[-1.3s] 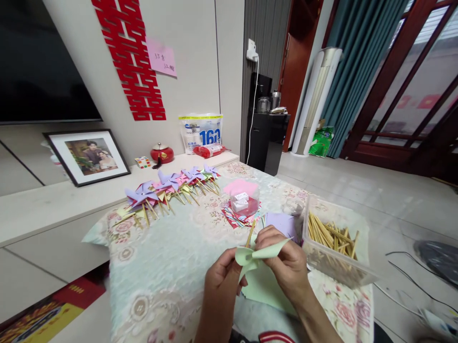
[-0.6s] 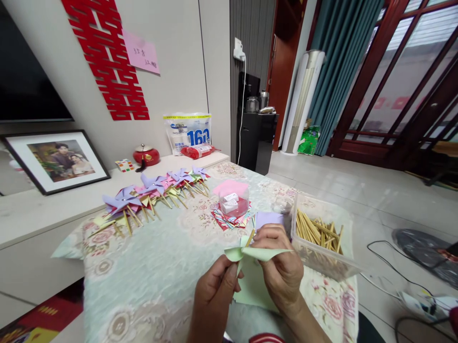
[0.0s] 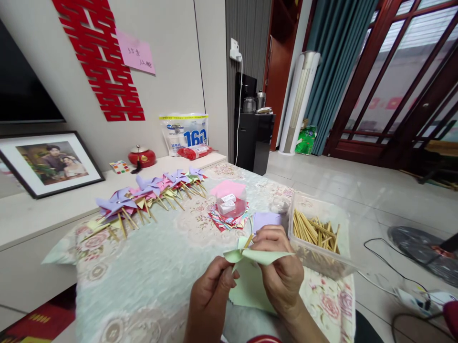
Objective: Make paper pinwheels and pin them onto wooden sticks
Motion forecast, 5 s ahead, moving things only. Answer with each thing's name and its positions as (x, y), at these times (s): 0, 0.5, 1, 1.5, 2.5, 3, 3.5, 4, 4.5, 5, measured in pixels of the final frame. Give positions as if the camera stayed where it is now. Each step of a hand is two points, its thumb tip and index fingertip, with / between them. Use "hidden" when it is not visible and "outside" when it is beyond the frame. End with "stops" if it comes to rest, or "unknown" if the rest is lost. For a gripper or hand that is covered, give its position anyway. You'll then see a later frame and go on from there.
light green paper pinwheel: (248, 256) (248, 256) (248, 255) (248, 254) (250, 261) (251, 260) (250, 259) (250, 259) (250, 259) (258, 256)
wooden stick: (236, 263) (236, 264) (237, 266) (237, 267) (230, 273) (232, 271) (231, 271) (231, 271) (232, 271) (224, 256)
left hand: (233, 266)/(238, 265) (235, 267)/(240, 269) (237, 268)/(241, 269) (236, 270)/(240, 268) (229, 268)/(238, 268) (229, 269)/(237, 266) (229, 267)/(238, 263) (229, 267)/(237, 264) (231, 267)/(237, 265) (224, 257)/(227, 254)

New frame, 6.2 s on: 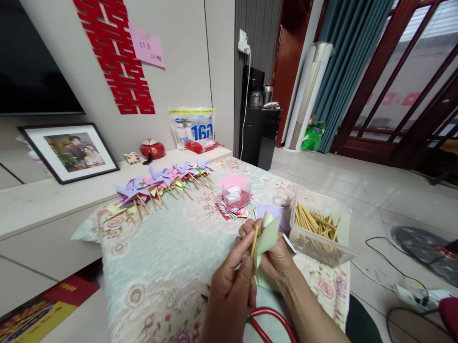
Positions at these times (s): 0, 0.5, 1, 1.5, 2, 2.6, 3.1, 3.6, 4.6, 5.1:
light green paper pinwheel: (266, 238) (266, 237) (263, 237) (260, 239) (266, 243) (265, 242) (258, 245) (242, 242) (242, 230) (238, 231)
wooden stick: (252, 256) (252, 255) (251, 249) (250, 243) (256, 245) (256, 243) (247, 250) (241, 248) (232, 245) (233, 267)
right hand: (255, 235)/(256, 239) (255, 241)/(256, 232) (253, 241)/(254, 232) (253, 242)/(254, 234) (256, 237)/(258, 235) (257, 234)/(259, 239) (254, 242)/(254, 241) (246, 238)/(242, 234) (258, 218)/(250, 213) (256, 221)/(250, 211)

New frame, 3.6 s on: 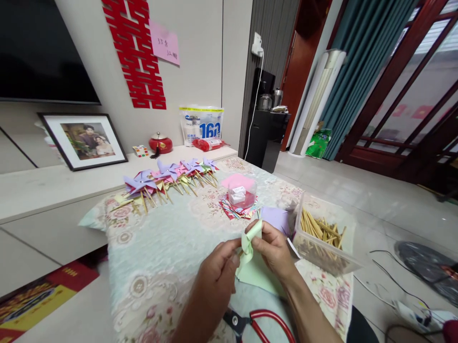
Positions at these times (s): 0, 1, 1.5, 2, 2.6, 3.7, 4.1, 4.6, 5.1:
light green paper pinwheel: (249, 242) (249, 230) (244, 231) (245, 237) (242, 244) (231, 242) (223, 238) (229, 240) (230, 241)
wooden stick: (248, 248) (238, 244) (238, 266) (242, 260) hidden (226, 277) (222, 282) (226, 288) (227, 289)
left hand: (243, 252)/(249, 244) (241, 244)/(239, 240) (246, 247)/(244, 245) (250, 253)/(246, 250) (254, 251)/(246, 251) (237, 242)/(237, 235) (227, 238)/(226, 232) (232, 239)/(231, 232) (232, 242)/(230, 236)
right hand: (253, 238)/(249, 234) (265, 219)/(256, 213) (264, 222)/(257, 211) (249, 234)/(248, 217) (244, 243)/(240, 224) (244, 240)/(235, 235) (244, 239)/(242, 219) (239, 251)/(233, 233) (238, 255)/(233, 237)

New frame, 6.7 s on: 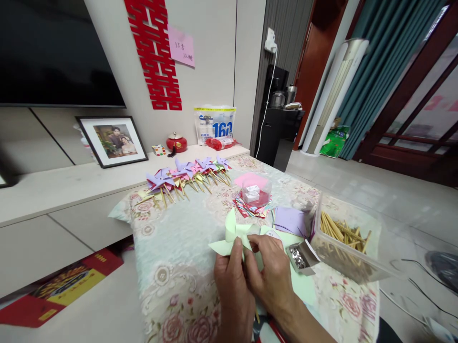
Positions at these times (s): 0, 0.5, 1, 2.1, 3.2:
light green paper pinwheel: (235, 237) (219, 229) (222, 228) (231, 225) (231, 212)
wooden stick: (250, 291) (236, 267) (236, 270) (247, 268) (253, 244)
left hand: (243, 238)/(243, 236) (225, 228)/(224, 225) (227, 229)/(226, 237) (232, 236)/(227, 236) (253, 241)/(256, 244)
right hand: (251, 250)/(246, 245) (240, 256)/(242, 265) (241, 284)/(242, 281) (254, 282)/(251, 275) (254, 248)/(253, 255)

